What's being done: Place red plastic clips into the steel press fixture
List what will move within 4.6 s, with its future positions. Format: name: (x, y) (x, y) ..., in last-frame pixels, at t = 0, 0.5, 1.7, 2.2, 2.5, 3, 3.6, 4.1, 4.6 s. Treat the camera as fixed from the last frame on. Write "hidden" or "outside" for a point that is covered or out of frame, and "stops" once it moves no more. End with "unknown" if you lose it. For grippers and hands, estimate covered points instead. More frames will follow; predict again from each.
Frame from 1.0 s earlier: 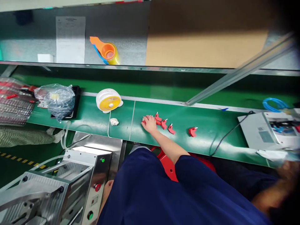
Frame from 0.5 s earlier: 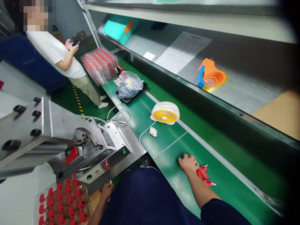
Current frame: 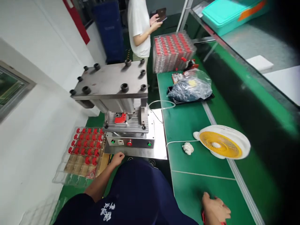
red plastic clip: (168, 160) (137, 138) (123, 119) (123, 120) (122, 121) (122, 121) (123, 120) hidden hidden

